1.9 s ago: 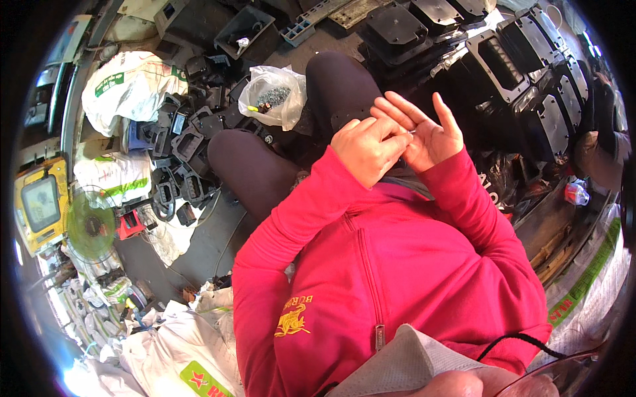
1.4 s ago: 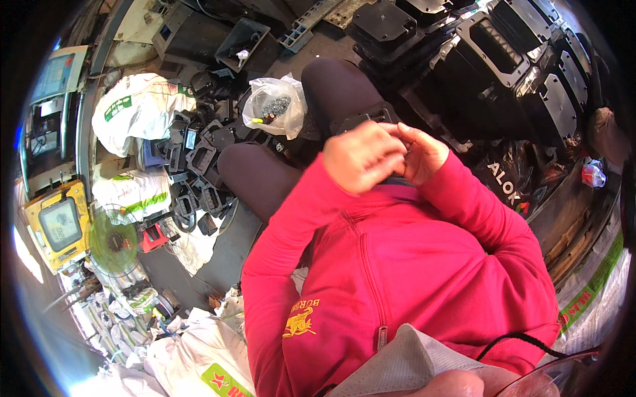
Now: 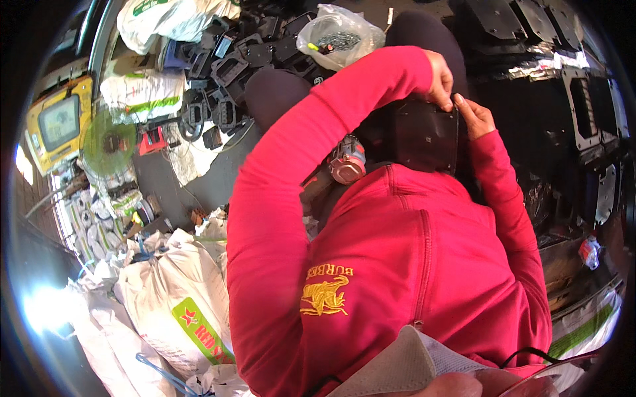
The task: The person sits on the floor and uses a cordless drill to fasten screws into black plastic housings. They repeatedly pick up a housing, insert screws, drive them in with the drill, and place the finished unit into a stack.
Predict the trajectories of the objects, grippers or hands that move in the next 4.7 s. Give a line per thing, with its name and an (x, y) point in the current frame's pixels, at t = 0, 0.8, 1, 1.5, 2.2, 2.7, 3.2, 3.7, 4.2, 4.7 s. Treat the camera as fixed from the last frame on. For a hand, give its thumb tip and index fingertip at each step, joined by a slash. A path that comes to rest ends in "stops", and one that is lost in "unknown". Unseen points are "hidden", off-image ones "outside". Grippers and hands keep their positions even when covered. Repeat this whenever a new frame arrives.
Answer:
gray and red cordless drill: (346, 162) (341, 165) (337, 164) (361, 156) (373, 156) (389, 157) (409, 146) (397, 149) (391, 142) (401, 156)
left hand: (448, 112)/(440, 104) (327, 197)/(325, 154) (331, 190)/(327, 157) (368, 166)/(355, 111) (377, 171)/(365, 112) (378, 179)/(391, 108) (389, 195)/(410, 97) (375, 191)/(406, 100) (393, 187)/(422, 112) (381, 180)/(415, 110)
right hand: (456, 99)/(446, 103) (463, 99)/(452, 108) (457, 95)/(448, 107) (448, 94)/(439, 109) (445, 97)/(436, 111) (444, 96)/(440, 115) (442, 97)/(436, 110) (443, 98)/(440, 114) (441, 103)/(444, 126) (440, 102)/(439, 119)

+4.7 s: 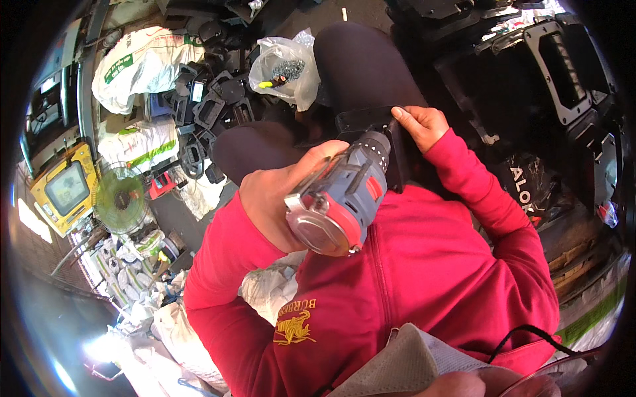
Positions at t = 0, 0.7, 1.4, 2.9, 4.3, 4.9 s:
black plastic housing: (383, 141) (405, 140) (343, 166) (384, 130) (374, 128) (377, 123)
gray and red cordless drill: (340, 197) (335, 187) (317, 236) (311, 238) (336, 220) (349, 215)
small silver screw: hidden hidden (419, 147) (388, 178) (383, 167) hidden
left hand: (332, 218)/(343, 149) (337, 196)/(350, 153) (321, 242)/(323, 194) (322, 260)/(315, 207) (341, 234)/(342, 187) (352, 227)/(346, 182)
right hand: (394, 111)/(400, 127) (389, 93)/(394, 105) (477, 94)/(388, 86) (397, 135)/(406, 107) (378, 147)/(395, 111) (382, 135)/(395, 111)

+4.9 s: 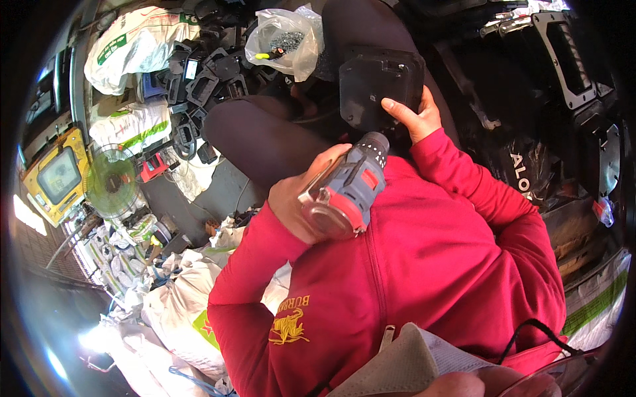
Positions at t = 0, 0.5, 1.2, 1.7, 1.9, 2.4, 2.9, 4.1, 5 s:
black plastic housing: (380, 91) (411, 88) (416, 107) (418, 114) (419, 115) (416, 115) (418, 115) (393, 97) (357, 123)
gray and red cordless drill: (348, 189) (278, 147) (312, 123) (313, 118) (312, 116) (309, 123) (309, 121) (235, 174) (248, 206)
small silver screw: hidden hidden hidden hidden hidden hidden hidden (298, 102) (334, 117)
left hand: (350, 202)/(345, 153) (274, 167)/(269, 113) (340, 116)/(342, 107) (342, 105)/(342, 98) (345, 103)/(342, 94) (338, 109)/(336, 103) (338, 105)/(338, 99) (245, 197)/(227, 171) (266, 234)/(244, 198)
right hand: (384, 106)/(397, 84) (437, 98)/(430, 80) (440, 115)/(430, 97) (438, 120)/(429, 99) (438, 121)/(429, 102) (434, 120)/(428, 96) (435, 119)/(427, 97) (409, 103)/(405, 64) (355, 100)/(338, 92)

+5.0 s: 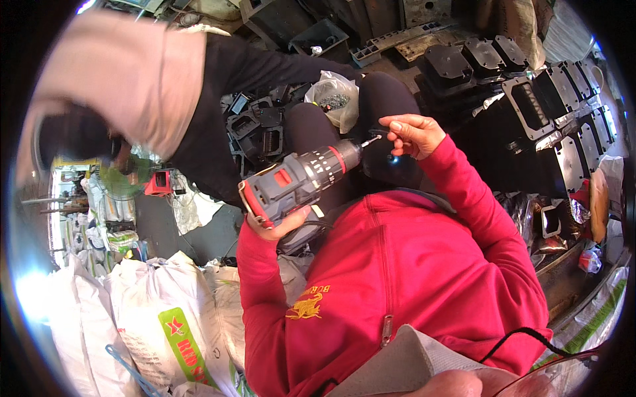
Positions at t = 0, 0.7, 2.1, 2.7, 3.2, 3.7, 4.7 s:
black plastic housing: (388, 151) (388, 151) (415, 134) (397, 152) stops
gray and red cordless drill: (296, 184) (306, 191) (304, 171) (341, 174) (353, 166) (356, 163) (350, 156)
small silver screw: (376, 138) (381, 152) (340, 127) (397, 135) hidden hidden hidden
left hand: (302, 212)/(294, 177) (304, 217)/(301, 184) (318, 199)/(302, 153) (338, 188)/(346, 147) (352, 187)/(359, 141) (363, 156)/(374, 154) (353, 184)/(356, 141)
right hand: (392, 127)/(381, 123) (391, 144)/(379, 146) (413, 107)/(416, 108) (403, 159)/(405, 129) (400, 161)/(399, 136) (398, 163)/(397, 137) (404, 157)/(409, 123)

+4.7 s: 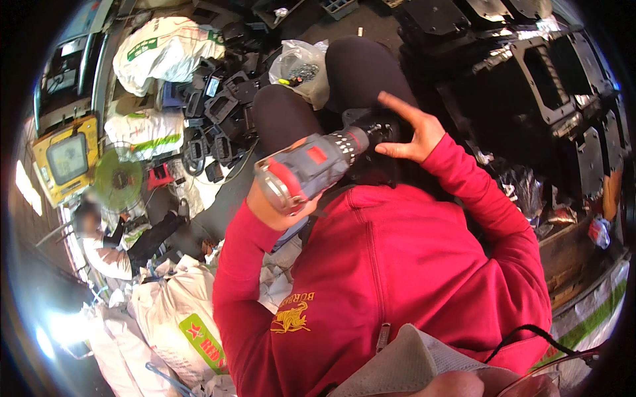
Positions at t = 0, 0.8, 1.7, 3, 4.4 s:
black plastic housing: (380, 139) (358, 146) (358, 146) (397, 138) (388, 135)
gray and red cordless drill: (310, 167) (317, 214) (300, 225) (272, 219) (321, 181)
small silver screw: hidden (407, 143) (380, 154) (343, 141) hidden
left hand: (318, 198)/(314, 147) (295, 214)/(321, 169) (301, 227)/(303, 188) (285, 234)/(266, 189) (325, 191)/(325, 146)
right hand: (385, 144)/(389, 98) (422, 88)/(384, 85) (387, 141)/(379, 150) (408, 139)/(387, 95) (383, 144)/(401, 119)

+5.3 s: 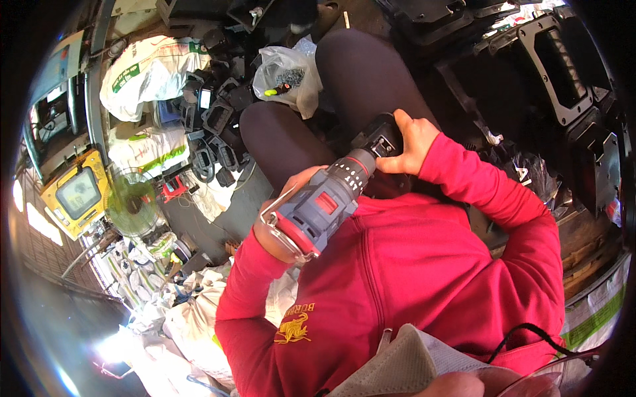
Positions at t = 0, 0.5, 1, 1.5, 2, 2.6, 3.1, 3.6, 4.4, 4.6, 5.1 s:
black plastic housing: (383, 149) (396, 138) (382, 105) (257, 164) (224, 122) hidden hidden hidden hidden hidden hidden
gray and red cordless drill: (320, 205) (340, 196) (285, 212) (294, 217) (294, 217) (294, 217) (316, 190) (315, 183) (315, 201) stops
black plastic housing: (598, 174) (598, 174) (598, 174) (598, 174) (598, 174) (598, 174) (598, 174) (589, 149) (390, 144) (413, 125) (404, 124)
left hand: (330, 207)/(334, 173) (346, 227)/(334, 166) (313, 220)/(283, 190) (247, 205)/(257, 173) (211, 128)/(212, 129) (222, 130)/(224, 113) (309, 196)/(301, 167) (308, 193)/(299, 168) (301, 85)/(300, 74) (315, 69)/(316, 65) (310, 66)/(311, 64)
right hand: (376, 164)/(400, 132) (394, 150)/(402, 106) (381, 93)/(380, 68) (258, 121)/(261, 121) (326, 124)/(329, 128) (312, 145)/(316, 144) (526, 94)/(539, 80) unknown

